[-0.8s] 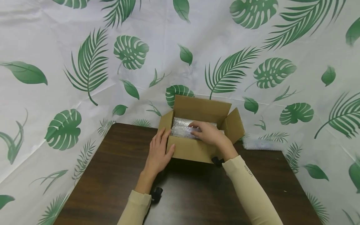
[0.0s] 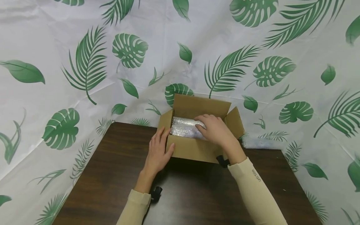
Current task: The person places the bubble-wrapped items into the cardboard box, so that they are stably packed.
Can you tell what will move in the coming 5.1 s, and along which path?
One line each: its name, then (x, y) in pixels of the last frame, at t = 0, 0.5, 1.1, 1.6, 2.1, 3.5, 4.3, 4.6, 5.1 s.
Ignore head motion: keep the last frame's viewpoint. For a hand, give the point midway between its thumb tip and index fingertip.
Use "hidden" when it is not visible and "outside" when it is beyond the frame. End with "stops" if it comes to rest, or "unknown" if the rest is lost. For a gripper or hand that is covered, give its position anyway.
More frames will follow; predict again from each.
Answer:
bubble-wrapped tube-shaped item: (263, 144) (263, 144) (263, 144) (259, 142) (258, 142) (255, 148) (264, 123) (264, 107) (254, 96)
right hand: (197, 124) (223, 113) (259, 113) (263, 141) (262, 145) (262, 149) (268, 127) (271, 113) (264, 97)

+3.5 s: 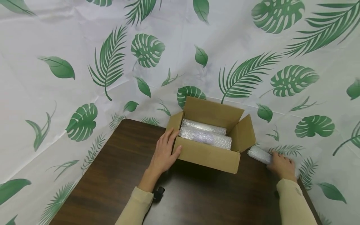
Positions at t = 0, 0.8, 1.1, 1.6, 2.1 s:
bubble-wrapped tube-shaped item: (266, 158) (278, 133) (280, 117) (270, 105) (232, 105)
right hand: (274, 161) (283, 138) (286, 124) (281, 106) (247, 108)

